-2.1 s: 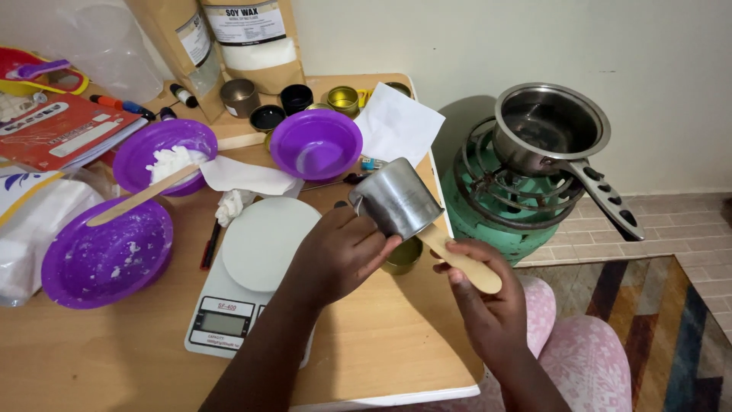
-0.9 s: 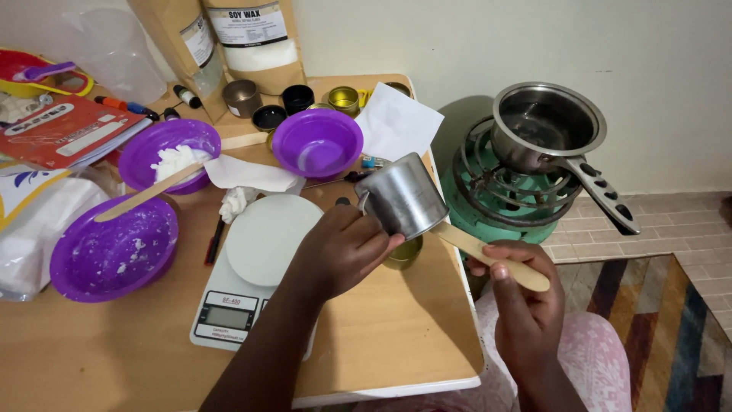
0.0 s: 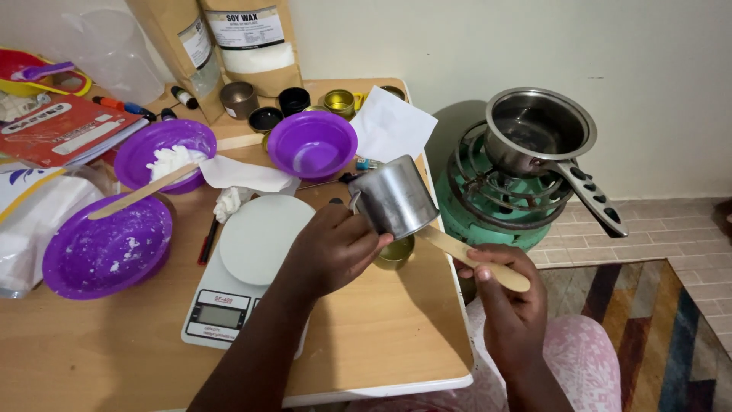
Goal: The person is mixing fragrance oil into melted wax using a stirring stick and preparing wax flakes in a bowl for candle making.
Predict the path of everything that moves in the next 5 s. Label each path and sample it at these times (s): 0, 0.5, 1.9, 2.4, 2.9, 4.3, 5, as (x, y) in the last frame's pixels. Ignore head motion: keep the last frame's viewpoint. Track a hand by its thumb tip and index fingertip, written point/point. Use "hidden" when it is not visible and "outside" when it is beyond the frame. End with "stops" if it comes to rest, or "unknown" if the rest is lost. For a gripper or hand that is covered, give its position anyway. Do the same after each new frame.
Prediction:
wooden stirring stick: (471, 257) (482, 257) (463, 258) (467, 259) (472, 265) (471, 272) (460, 265)
right hand: (484, 266)/(474, 257) (495, 266)/(486, 258) (464, 268)/(460, 252) (466, 273)/(461, 253) (482, 277)/(473, 266) (485, 282)/(475, 275) (456, 278)/(452, 257)

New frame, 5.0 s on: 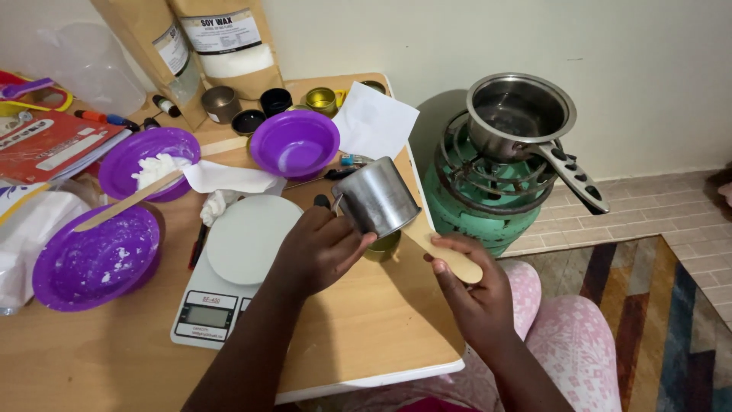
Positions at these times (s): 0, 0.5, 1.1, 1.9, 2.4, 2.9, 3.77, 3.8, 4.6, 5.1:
wooden stirring stick: (441, 251) (446, 250) (451, 253) (449, 254) (451, 251) (444, 254) (447, 256) (445, 256) (456, 260) (459, 259)
right hand: (438, 264)/(434, 243) (443, 263)/(437, 244) (449, 265)/(445, 245) (449, 266)/(444, 248) (453, 263)/(448, 250) (441, 263)/(439, 250) (448, 269)/(448, 254) (447, 269)/(445, 252) (467, 272)/(460, 265) (470, 272)/(466, 263)

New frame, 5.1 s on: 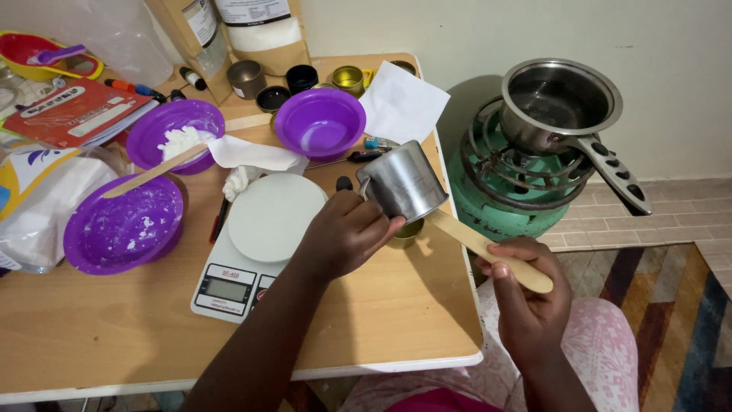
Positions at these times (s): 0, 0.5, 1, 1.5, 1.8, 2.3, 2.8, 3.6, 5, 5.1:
wooden stirring stick: (489, 250) (486, 251) (486, 251) (488, 252) (470, 249) (471, 249) (502, 257) (466, 245) (487, 256) (485, 255)
right hand: (501, 264)/(497, 254) (496, 265)/(493, 255) (498, 265)/(492, 255) (499, 264)/(493, 255) (475, 263)/(472, 247) (470, 261)/(464, 244) (514, 266)/(507, 261) (464, 260)/(462, 238) (503, 268)/(496, 258) (501, 267)/(494, 257)

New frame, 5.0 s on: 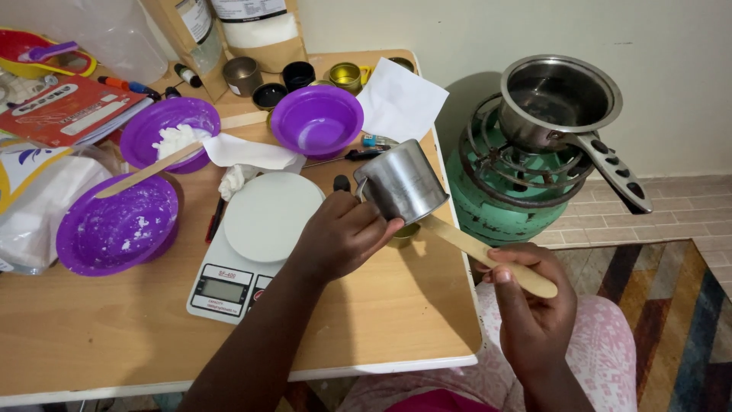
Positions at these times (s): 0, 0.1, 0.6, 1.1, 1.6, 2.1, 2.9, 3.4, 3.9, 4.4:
small steel pouring cup: (401, 182) (401, 182) (402, 183) (403, 184) (402, 183) (403, 186) (402, 182) (402, 183) (400, 174) (353, 146)
wooden stirring stick: (486, 255) (484, 254) (469, 245) (501, 257) (497, 252) (460, 249) (494, 253) (491, 253) (489, 250) (482, 243)
left hand: (400, 219)/(366, 235) (400, 218)/(365, 236) (400, 219)/(368, 235) (400, 219)/(367, 235) (400, 219)/(367, 235) (401, 221)/(369, 236) (401, 219)/(367, 236) (400, 220)/(368, 234) (397, 215)/(371, 230) (316, 162)/(319, 198)
right hand: (502, 267)/(496, 257) (500, 267)/(493, 257) (469, 261)/(466, 240) (512, 261)/(505, 260) (515, 259)/(505, 256) (460, 263)/(460, 241) (517, 259)/(509, 260) (516, 259)/(507, 259) (516, 259)/(508, 259) (516, 249)/(505, 249)

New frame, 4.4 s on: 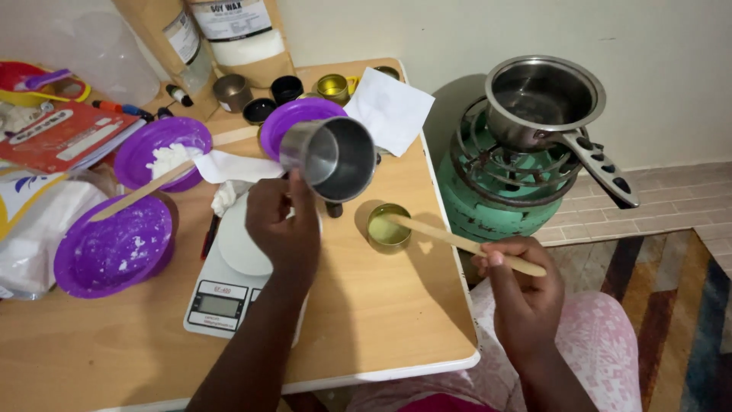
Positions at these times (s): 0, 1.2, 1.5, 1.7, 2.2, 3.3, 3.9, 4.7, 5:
small steel pouring cup: (328, 158) (187, 131) (260, 207) (346, 297) (363, 272) stops
wooden stirring stick: (465, 245) (461, 223) (458, 223) (462, 218) (466, 226) (474, 227) (496, 231) (441, 283) (422, 239)
crumpled white tissue: (229, 197) (229, 197) (229, 197) (229, 197) (229, 197) (370, 206) (385, 207) (386, 227) (427, 286)
left hand: (299, 174)/(304, 209) (210, 170)/(165, 145) (233, 259)/(215, 223) (293, 289)/(282, 307) (269, 233)/(264, 233) (325, 216)/(335, 210) (345, 218)/(365, 198) (345, 208)/(358, 224) (393, 279)/(404, 250)
right hand: (498, 250)/(489, 250) (496, 247)/(487, 243) (498, 246)/(489, 243) (506, 242)/(497, 240) (511, 246)/(499, 243) (545, 232)/(515, 257) (567, 243)/(530, 268) (510, 234)/(493, 236) (508, 220)/(478, 228)

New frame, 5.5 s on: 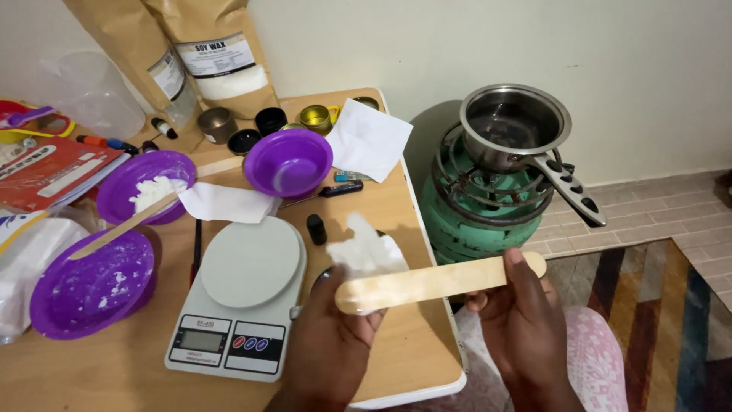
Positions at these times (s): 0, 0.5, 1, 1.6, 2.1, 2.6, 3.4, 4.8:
wooden stirring stick: (440, 282) (439, 252) (430, 192) (416, 197) (371, 202) (340, 199) stops
crumpled white tissue: (366, 252) (367, 237) (364, 201) (372, 207) (324, 217) stops
flat white paper napkin: (368, 140) (368, 140) (368, 140) (368, 140) (368, 140) (368, 140) (372, 102) (227, 200)
left hand: (347, 299)/(371, 248) (336, 235)/(347, 232) (344, 171)/(363, 182) (369, 158)/(352, 183) (251, 163)/(270, 167) (232, 207)/(259, 212) (215, 204)/(258, 192) (207, 197)/(192, 182)
right hand: (516, 250)/(494, 267) (498, 234)/(478, 255) (481, 189)/(466, 198) (456, 192)/(449, 203) (399, 197)/(410, 202) (397, 169)/(428, 204) (388, 142)/(392, 135) (362, 275)/(381, 211)

